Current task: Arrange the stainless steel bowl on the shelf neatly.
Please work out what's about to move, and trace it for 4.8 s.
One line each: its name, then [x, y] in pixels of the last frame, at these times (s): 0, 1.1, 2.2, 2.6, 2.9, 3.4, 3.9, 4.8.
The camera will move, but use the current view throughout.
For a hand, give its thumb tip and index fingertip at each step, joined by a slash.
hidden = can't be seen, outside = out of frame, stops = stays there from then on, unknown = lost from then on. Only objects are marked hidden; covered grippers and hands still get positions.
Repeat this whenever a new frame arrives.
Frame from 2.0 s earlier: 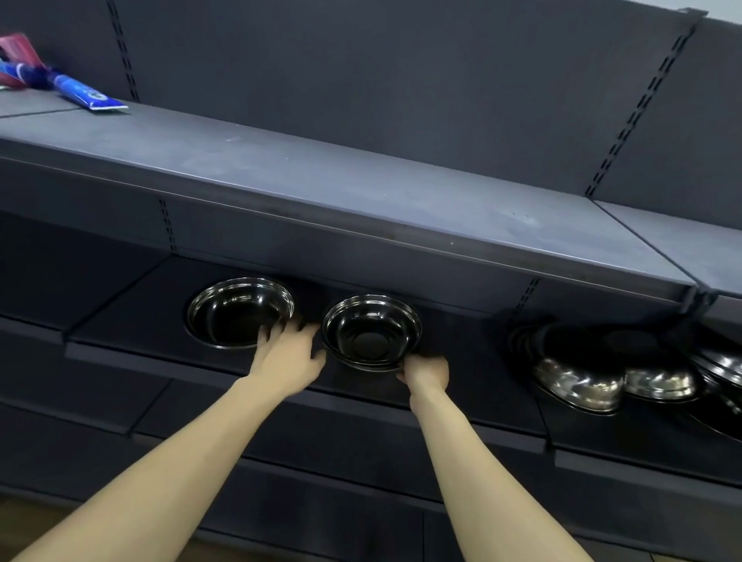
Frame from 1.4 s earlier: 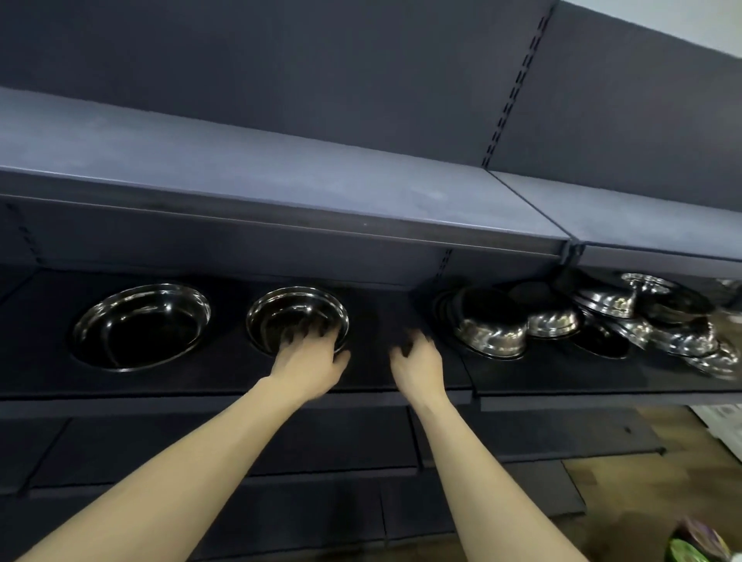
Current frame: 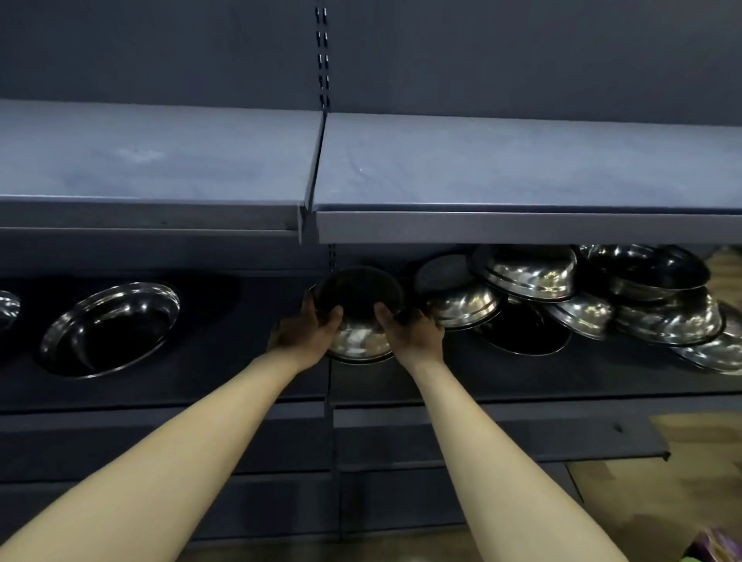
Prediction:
stainless steel bowl: [359, 313] [323, 401] [396, 297] [363, 310] [355, 320] [330, 322] stops
left hand: [340, 305]/[310, 287] [221, 362]/[247, 335] [338, 352]/[303, 314] [347, 354]/[309, 321] [339, 356]/[315, 317] [358, 346]/[345, 315] [437, 320]/[426, 296] [527, 267]/[497, 249]
right hand: [378, 299]/[396, 313] [426, 373]/[414, 361] [446, 318]/[438, 310] [403, 316]/[405, 306] [383, 324]/[386, 316] [381, 338]/[385, 334] [470, 307]/[472, 294] [559, 271]/[574, 268]

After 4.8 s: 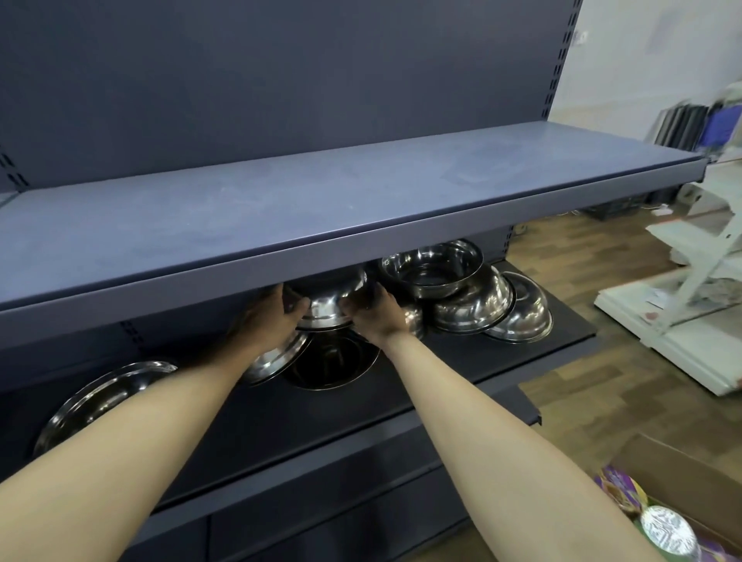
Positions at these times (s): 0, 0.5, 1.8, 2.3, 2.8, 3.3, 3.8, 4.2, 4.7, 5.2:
stainless steel bowl: [328, 298] [323, 300] [177, 360] [165, 369] [161, 362] [110, 410] [103, 425] [55, 443] stops
stainless steel bowl: [276, 357] [276, 357] [276, 357] [276, 357] [276, 357] [276, 357] [276, 357] [276, 357] [276, 357] [260, 340]
left hand: [306, 301]/[284, 287] [312, 282]/[281, 284] [53, 389]/[81, 365] [107, 415]/[89, 385] [58, 442]/[16, 400] [14, 500]/outside [26, 496]/outside [45, 484]/[18, 442] [165, 434]/[156, 394] [235, 375]/[214, 347]
right hand: [336, 297]/[367, 286] [325, 289]/[361, 281] [259, 337]/[251, 333] [235, 359]/[243, 353] [223, 359]/[234, 349] [164, 395]/[190, 379] [154, 431]/[170, 415] [119, 447]/[135, 424] [226, 377]/[229, 368] [266, 343]/[278, 327]

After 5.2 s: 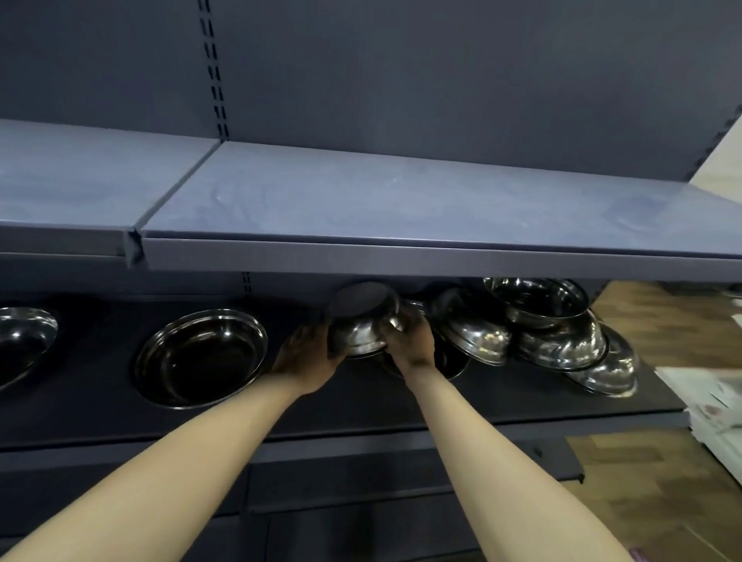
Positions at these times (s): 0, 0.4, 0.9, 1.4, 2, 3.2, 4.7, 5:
stainless steel bowl: [365, 319] [362, 318] [359, 322] [346, 323] [322, 381] [310, 371] stops
left hand: [345, 344]/[327, 313] [358, 315]/[337, 306] [353, 311]/[332, 309] [343, 355]/[290, 300] [259, 388]/[269, 356] [284, 392]/[282, 360] [482, 344]/[478, 317] [473, 344]/[471, 314]
right hand: [376, 323]/[385, 312] [372, 318]/[394, 293] [364, 326]/[396, 295] [378, 322]/[393, 316] [376, 346]/[384, 344] [373, 369]/[377, 350] [558, 306]/[549, 329] [554, 306]/[542, 315]

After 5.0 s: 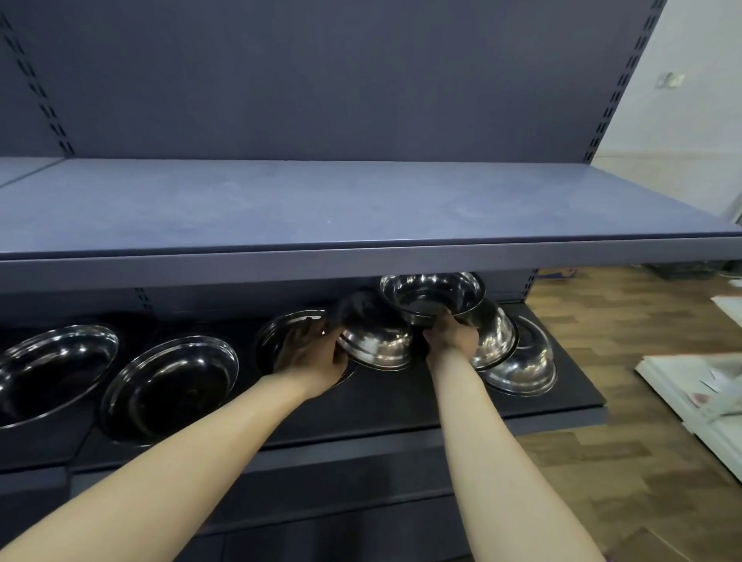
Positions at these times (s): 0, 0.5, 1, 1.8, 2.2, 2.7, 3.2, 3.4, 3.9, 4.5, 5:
stainless steel bowl: [431, 297] [320, 301] [208, 332] [162, 392] stops
stainless steel bowl: [373, 333] [373, 333] [373, 333] [373, 333] [373, 333] [371, 327] [375, 329] [378, 329] [362, 321] [301, 329] [251, 359]
left hand: [343, 350]/[348, 318] [266, 358]/[260, 321] [116, 391]/[107, 352] [132, 394]/[131, 357] [218, 374]/[218, 340] [313, 358]/[309, 326] [360, 327]/[345, 295] [380, 332]/[354, 297] [363, 327]/[334, 288] [220, 319]/[219, 312] [131, 384]/[138, 367]
right hand: [441, 303]/[434, 314] [357, 312]/[360, 311] [249, 346]/[254, 342] [208, 387]/[211, 407] [283, 361]/[282, 371] [356, 352]/[380, 341] [385, 324]/[411, 327] [384, 321]/[406, 330] [368, 329]/[391, 321] [327, 378]/[344, 353] [269, 396]/[271, 377]

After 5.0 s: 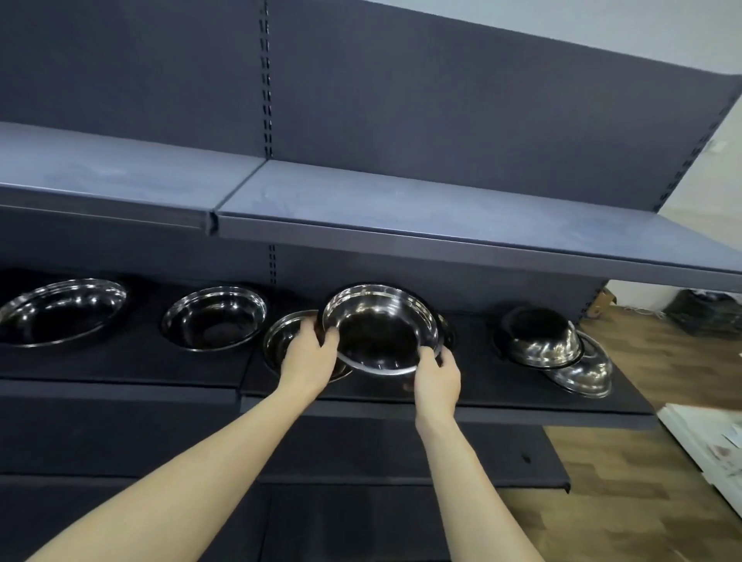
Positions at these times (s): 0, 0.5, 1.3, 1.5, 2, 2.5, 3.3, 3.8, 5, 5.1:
stainless steel bowl: [380, 329] [342, 328] [313, 346] [305, 349] stops
stainless steel bowl: [538, 337] [538, 337] [538, 337] [538, 337] [538, 337] [538, 337] [540, 337] [543, 340] [512, 341] [507, 337]
left hand: [334, 326]/[324, 317] [264, 352]/[255, 332] [268, 375]/[262, 341] [303, 380]/[298, 347] [416, 363]/[411, 333] [532, 354]/[517, 337] [539, 324]/[510, 319] [537, 321]/[511, 319] [475, 353]/[462, 322] [450, 355]/[433, 328]
right hand: [426, 349]/[421, 338] [370, 354]/[379, 344] [318, 379]/[337, 366] [346, 391]/[362, 374] [426, 363]/[426, 350] [536, 363]/[547, 343] [552, 331]/[577, 329] [554, 342]/[576, 333] [558, 366]/[555, 358] [547, 363]/[547, 357]

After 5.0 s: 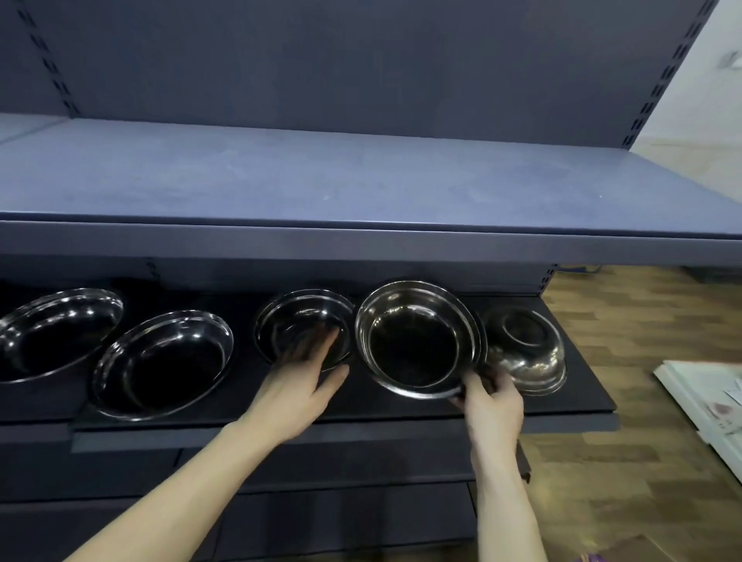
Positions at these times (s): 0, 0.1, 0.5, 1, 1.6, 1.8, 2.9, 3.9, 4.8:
stainless steel bowl: [419, 338] [411, 334] [317, 315] [314, 335] [314, 340] [314, 340] [314, 340] [314, 340] hidden
stainless steel bowl: [525, 350] [525, 350] [525, 350] [525, 350] [525, 350] [525, 350] [520, 351] [471, 347] [314, 329]
left hand: [347, 366]/[340, 322] [317, 370]/[308, 332] [242, 380]/[241, 342] [238, 388]/[232, 351] [365, 369]/[362, 331] [418, 368]/[414, 332] [505, 366]/[486, 329] [431, 344]/[415, 305] [255, 363]/[240, 329]
right hand: [469, 372]/[468, 361] [456, 369]/[457, 360] [358, 339]/[359, 338] [339, 354]/[357, 354] [407, 364]/[407, 355] [462, 361]/[462, 349] [542, 349]/[558, 359] [527, 365]/[525, 347] [355, 332]/[356, 333]

